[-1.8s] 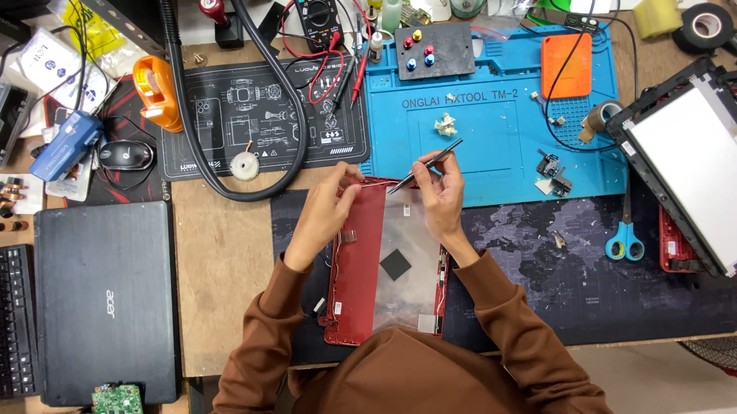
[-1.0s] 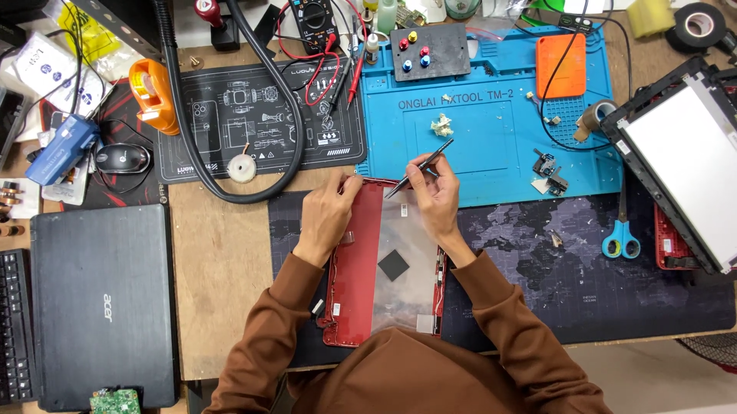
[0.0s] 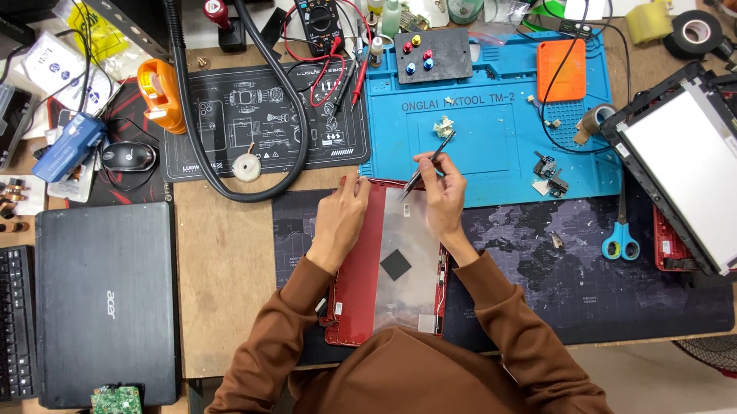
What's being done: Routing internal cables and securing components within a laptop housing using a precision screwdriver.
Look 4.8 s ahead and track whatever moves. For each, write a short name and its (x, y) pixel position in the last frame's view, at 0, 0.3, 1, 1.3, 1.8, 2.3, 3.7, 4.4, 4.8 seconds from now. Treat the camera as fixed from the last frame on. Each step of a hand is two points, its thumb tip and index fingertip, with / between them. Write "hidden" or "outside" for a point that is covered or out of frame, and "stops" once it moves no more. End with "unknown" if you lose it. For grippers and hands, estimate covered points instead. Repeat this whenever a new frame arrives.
black metal tweezers: (427, 164) (427, 162) (424, 163) (425, 162) (426, 161) (426, 157) (400, 153) stops
left hand: (356, 188)/(362, 184) (354, 190)/(362, 185) (352, 198)/(363, 186) (350, 188)/(361, 181) (353, 185)/(365, 180) (357, 189)/(368, 181) (348, 193)/(354, 184) (344, 190)/(343, 189) (341, 191)/(346, 188)
right hand: (425, 162)/(419, 161) (419, 160)/(425, 155) (416, 161)/(420, 160) (416, 161)/(420, 160) (415, 161)/(421, 158) (418, 154)/(422, 152) (390, 153)/(394, 150) stops

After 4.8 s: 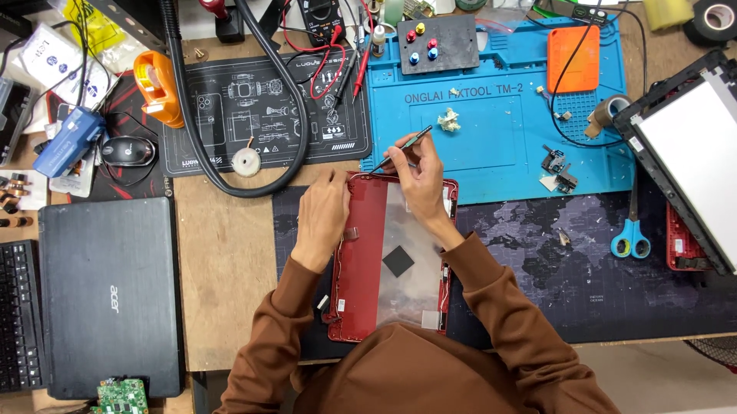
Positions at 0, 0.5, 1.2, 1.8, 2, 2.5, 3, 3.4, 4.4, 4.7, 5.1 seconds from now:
left hand: (341, 187)/(346, 183) (343, 184)/(351, 180) (348, 177)/(347, 177) (350, 174)/(349, 174) (351, 172)/(349, 174) (354, 173)/(344, 181) (348, 188)/(353, 183) (351, 187)/(356, 179) (349, 196)/(360, 183) stops

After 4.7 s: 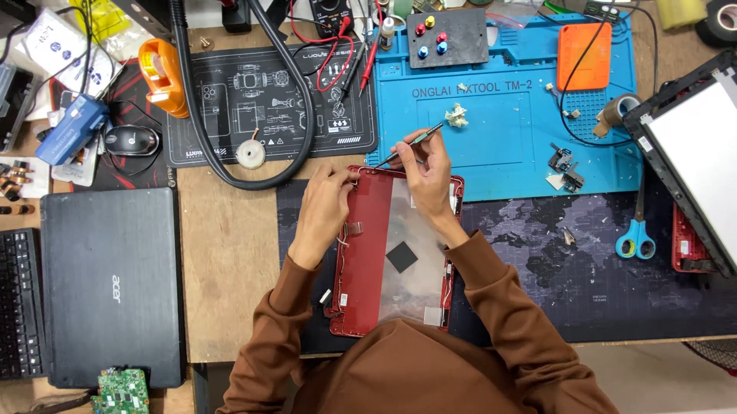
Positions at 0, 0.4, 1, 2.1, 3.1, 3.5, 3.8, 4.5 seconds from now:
red laptop lid housing: (395, 254) (395, 254) (395, 254) (395, 254) (395, 254) (395, 254) (396, 255) (354, 221)
black metal tweezers: (411, 144) (410, 145) (410, 146) (401, 152) (398, 153) (402, 152) (447, 139) (450, 175)
left hand: (349, 185)/(360, 178) (352, 186)/(356, 184) (357, 191)/(361, 187) (362, 196)/(358, 190) (362, 187)/(364, 183) (360, 201)/(339, 181) (364, 202)/(335, 177) (402, 169)/(394, 141)
right hand: (401, 143)/(405, 140) (401, 144)/(405, 140) (400, 144)/(405, 141) (391, 154)/(394, 151) (387, 155)/(390, 153) (392, 152)/(395, 148) (436, 134)/(425, 155) (445, 187)/(449, 207)

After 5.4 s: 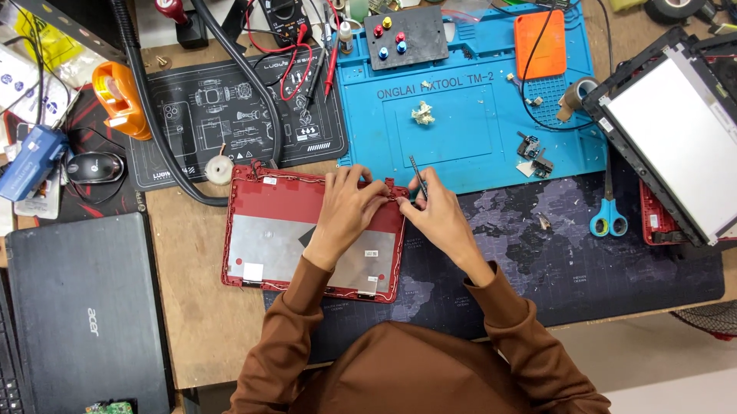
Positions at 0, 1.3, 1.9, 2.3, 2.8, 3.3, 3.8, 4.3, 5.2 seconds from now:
black metal tweezers: (419, 179) (412, 181) (414, 181) (411, 180) (410, 181) (407, 181) (408, 180) (397, 166) (403, 167)
left hand: (386, 199)/(383, 196) (386, 192)/(379, 191) (383, 188)/(384, 190) (380, 193)/(377, 191) (377, 199)/(374, 197) (378, 200)/(376, 197) (385, 188)/(379, 188) (380, 206)/(375, 204) (374, 215)/(384, 197)
right hand: (402, 204)/(411, 192) (398, 206)/(408, 196) (399, 204)/(408, 194) (395, 201)/(407, 197) (395, 202)/(407, 199) (391, 201)/(407, 199) (392, 203)/(407, 199) (378, 183)/(379, 175) (394, 184)/(391, 181)

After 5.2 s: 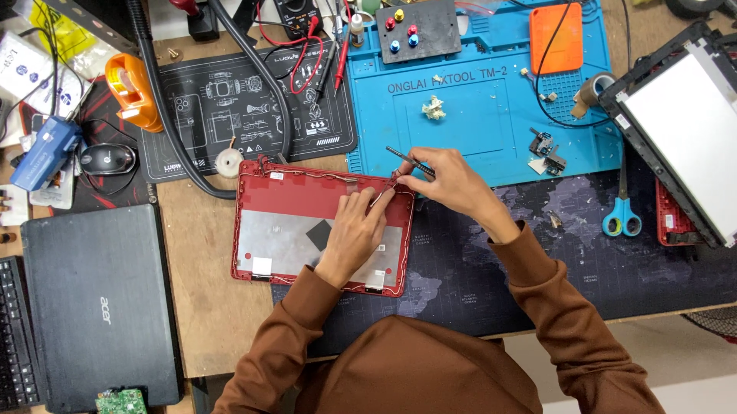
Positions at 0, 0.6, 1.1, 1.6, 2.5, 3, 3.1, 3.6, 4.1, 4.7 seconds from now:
red laptop lid housing: (322, 228) (322, 228) (322, 228) (322, 228) (327, 232) (328, 211) (339, 204) (371, 214) stops
black metal tweezers: (412, 162) (411, 165) (410, 160) (393, 160) (403, 163) (430, 219) (429, 233) (486, 194) (457, 155) (459, 154)
left hand: (382, 209)/(392, 192) (382, 209)/(394, 188) (382, 210)/(394, 185) (383, 208)/(393, 181) (271, 215)/(231, 200) (314, 147)/(288, 123) (341, 140)/(325, 109) (399, 143)/(387, 128) (406, 169)/(414, 149) (405, 169)/(418, 153)
right hand: (403, 179)/(399, 176) (397, 182)/(393, 174) (396, 169)/(394, 166) (386, 173)/(387, 167) (392, 181)/(394, 175) (414, 229)/(426, 223) (418, 243)/(430, 239) (458, 200)/(467, 205) (438, 165)/(441, 165) (444, 165)/(443, 157)

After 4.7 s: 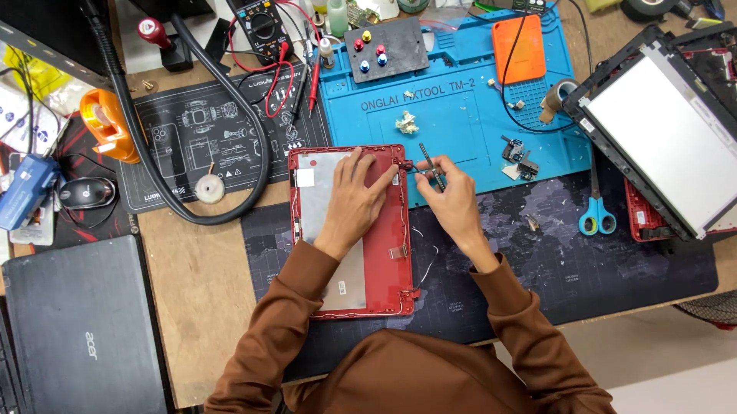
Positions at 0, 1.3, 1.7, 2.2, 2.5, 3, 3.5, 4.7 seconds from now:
black metal tweezers: (433, 168) (430, 173) (482, 171) (490, 179) stops
metal laptop hinge: (512, 151) (512, 151) (512, 151) (518, 152) (515, 151) (460, 175) (403, 190) (409, 155)
left hand: (384, 185)/(395, 168) (382, 187)/(402, 167) (403, 185)/(412, 168) (499, 184)/(507, 174) (498, 166)/(503, 152) (457, 179)/(462, 171) (398, 196)/(404, 189) (378, 168)/(379, 142)
right hand: (419, 179)/(418, 171) (418, 178)/(417, 175) (476, 173)/(480, 163) (507, 162)/(526, 153) (508, 162)/(525, 154) (458, 190)/(469, 172) (410, 204)/(405, 180) (415, 149)/(418, 142)

